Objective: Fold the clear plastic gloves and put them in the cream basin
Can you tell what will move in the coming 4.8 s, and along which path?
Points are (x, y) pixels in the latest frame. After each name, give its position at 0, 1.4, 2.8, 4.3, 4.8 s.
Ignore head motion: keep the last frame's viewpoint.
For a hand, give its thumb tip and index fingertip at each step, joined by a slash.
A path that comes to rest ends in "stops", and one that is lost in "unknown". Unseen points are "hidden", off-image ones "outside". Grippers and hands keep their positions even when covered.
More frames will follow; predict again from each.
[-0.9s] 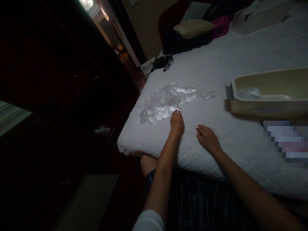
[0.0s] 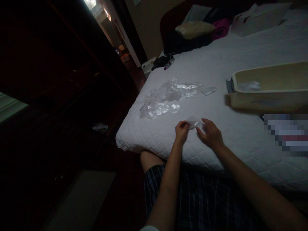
clear plastic glove: (194, 124) (194, 133) (195, 127) (198, 123) (203, 131)
left hand: (190, 124)/(187, 123) (186, 122)/(187, 124) (177, 120)/(181, 124) (184, 127)/(188, 127) (180, 132)/(176, 126)
right hand: (198, 128)/(201, 120) (201, 126)/(202, 127) (204, 127)/(204, 125) (210, 121)/(214, 115) (215, 117)/(216, 116)

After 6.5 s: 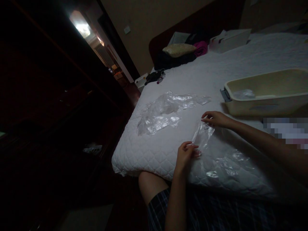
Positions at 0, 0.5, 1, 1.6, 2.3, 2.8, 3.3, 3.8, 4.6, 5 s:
clear plastic glove: (218, 154) (207, 146) (207, 141) (207, 142) (207, 144) (208, 145) (208, 144) (206, 141) (206, 140) (204, 139)
left hand: (195, 143)/(193, 143) (192, 148)/(192, 146) (195, 150)/(195, 147) (190, 143)/(185, 133) (193, 145)/(187, 134) (190, 145)/(185, 133) (193, 151)/(193, 141) (193, 150)/(193, 141) (193, 150)/(193, 141) (192, 153)/(193, 141)
right hand: (199, 121)/(202, 120) (195, 122)/(197, 121) (204, 115)/(201, 110) (212, 140)/(208, 126) (217, 138)/(212, 126) (224, 136)/(220, 125) (226, 133)/(222, 123) (208, 158)/(200, 153) (204, 165)/(198, 164) (202, 153)/(199, 152)

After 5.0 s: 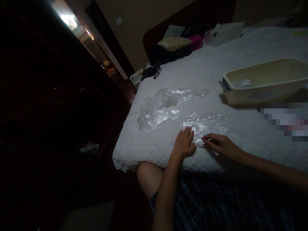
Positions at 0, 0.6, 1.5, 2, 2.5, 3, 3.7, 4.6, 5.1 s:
left hand: (194, 144)/(194, 132) (196, 142)/(195, 130) (201, 148)/(197, 147) (201, 149)/(197, 147) (199, 147)/(200, 142) (205, 150)/(207, 148) (205, 151)/(206, 148) (205, 152)/(206, 149) (204, 150)/(207, 147)
right hand: (205, 141)/(201, 142) (204, 138)/(202, 138) (203, 132)/(201, 129) (204, 133)/(205, 135) (216, 135)/(212, 133) (220, 146)/(211, 144) (217, 142)/(210, 140) (206, 135)/(207, 133) (206, 140)/(204, 139)

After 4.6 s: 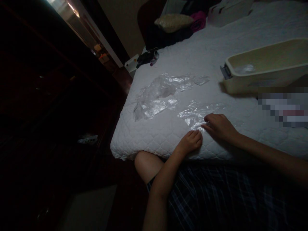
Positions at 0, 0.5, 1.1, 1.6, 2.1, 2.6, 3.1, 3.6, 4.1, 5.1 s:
clear plastic glove: (199, 115) (200, 114) (203, 119) (204, 120) (203, 118) (202, 117) (200, 115) (200, 114) (201, 114) (201, 119)
left hand: (200, 140)/(201, 138) (199, 139)/(203, 135) (197, 137)/(194, 137) (195, 136)/(194, 133) (201, 140)/(201, 135) (201, 140)/(201, 135) (201, 140)/(201, 136) (200, 139)/(202, 136) (199, 139)/(203, 136) (188, 133)/(188, 134)
right hand: (203, 124)/(204, 122) (203, 129)/(200, 128) (218, 127)/(213, 126) (216, 135)/(209, 133) (214, 135)/(207, 134) (207, 127)/(203, 123) (204, 125)/(201, 124) (202, 124)/(198, 120) (201, 124)/(200, 123) (222, 135)/(214, 134)

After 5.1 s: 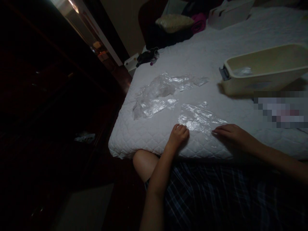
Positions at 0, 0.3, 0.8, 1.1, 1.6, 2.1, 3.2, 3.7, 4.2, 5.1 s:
left hand: (187, 132)/(186, 133) (189, 133)/(191, 131) (197, 136)/(199, 132) (197, 137)/(199, 134) (197, 137)/(199, 134) (198, 138)/(200, 136) (198, 138)/(201, 136) (198, 139)/(199, 137) (202, 139)/(205, 135) (202, 139)/(205, 136)
right hand: (219, 135)/(212, 134) (218, 139)/(209, 138) (216, 135)/(206, 133) (216, 134)/(206, 132) (213, 134)/(206, 132) (208, 131)/(207, 129) (203, 128)/(198, 128) (210, 124)/(205, 122) (226, 127)/(220, 126) (226, 129)/(219, 127)

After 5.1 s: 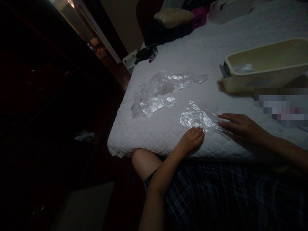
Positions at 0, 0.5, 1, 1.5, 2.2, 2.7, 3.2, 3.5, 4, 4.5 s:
left hand: (201, 138)/(204, 135) (201, 138)/(204, 135) (201, 138)/(204, 135) (201, 138)/(204, 135) (201, 139)/(204, 135) (201, 138)/(204, 135) (201, 139)/(204, 136) (200, 139)/(204, 136) (201, 139)/(206, 134) (189, 130)/(191, 123)
right hand: (226, 128)/(219, 126) (225, 130)/(218, 128) (228, 131)/(218, 128) (214, 122)/(216, 116) (213, 116)/(213, 119) (217, 124)/(218, 121) (218, 122)/(220, 123) (216, 122)/(217, 120) (216, 122)/(213, 121) (223, 130)/(219, 127)

